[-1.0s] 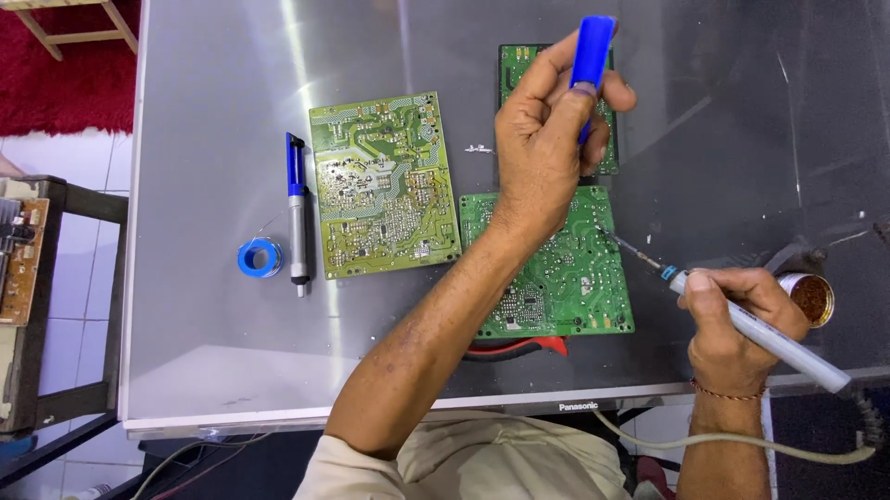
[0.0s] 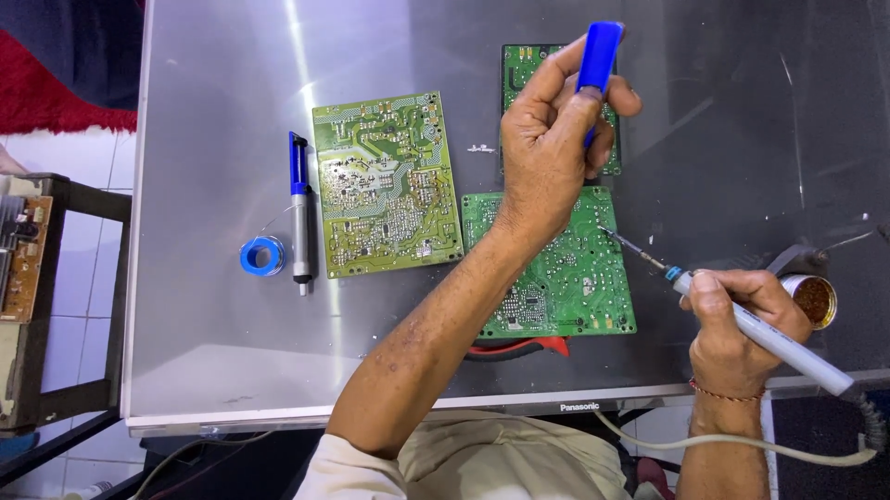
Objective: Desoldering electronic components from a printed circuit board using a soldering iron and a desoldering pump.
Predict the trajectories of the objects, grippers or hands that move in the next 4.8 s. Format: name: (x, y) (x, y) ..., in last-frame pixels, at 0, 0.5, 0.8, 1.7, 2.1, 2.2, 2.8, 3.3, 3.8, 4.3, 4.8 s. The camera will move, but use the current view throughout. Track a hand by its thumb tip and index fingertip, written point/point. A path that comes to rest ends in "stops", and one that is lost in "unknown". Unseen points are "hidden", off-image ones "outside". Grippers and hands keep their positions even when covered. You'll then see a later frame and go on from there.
blue and silver desoldering pump: (591, 101) (591, 102) (592, 102) (591, 102) (580, 117) (580, 117) (573, 110) (587, 123) (578, 138) (540, 128) (634, 245)
grey-handled soldering iron: (738, 318) (738, 318) (738, 318) (737, 316) (737, 317) (737, 317) (737, 317) (735, 316) (740, 316) (758, 300) (812, 271)
left hand: (593, 85)/(603, 34) (591, 87)/(601, 34) (592, 89)/(600, 36) (592, 89)/(601, 37) (583, 83)/(605, 43) (585, 82)/(606, 45) (595, 106)/(612, 47) (595, 64)/outside (585, 62)/(611, 20) (524, 78)/(547, 5) (656, 285)/(650, 277)
right hand: (705, 279)/(703, 281) (703, 277)/(701, 281) (701, 278)/(701, 282) (698, 275)/(701, 278) (702, 274)/(702, 280) (701, 274)/(701, 280) (699, 274)/(699, 280) (699, 275)/(699, 280) (703, 272)/(701, 278) (779, 296)/(755, 261) (768, 278)/(803, 194)

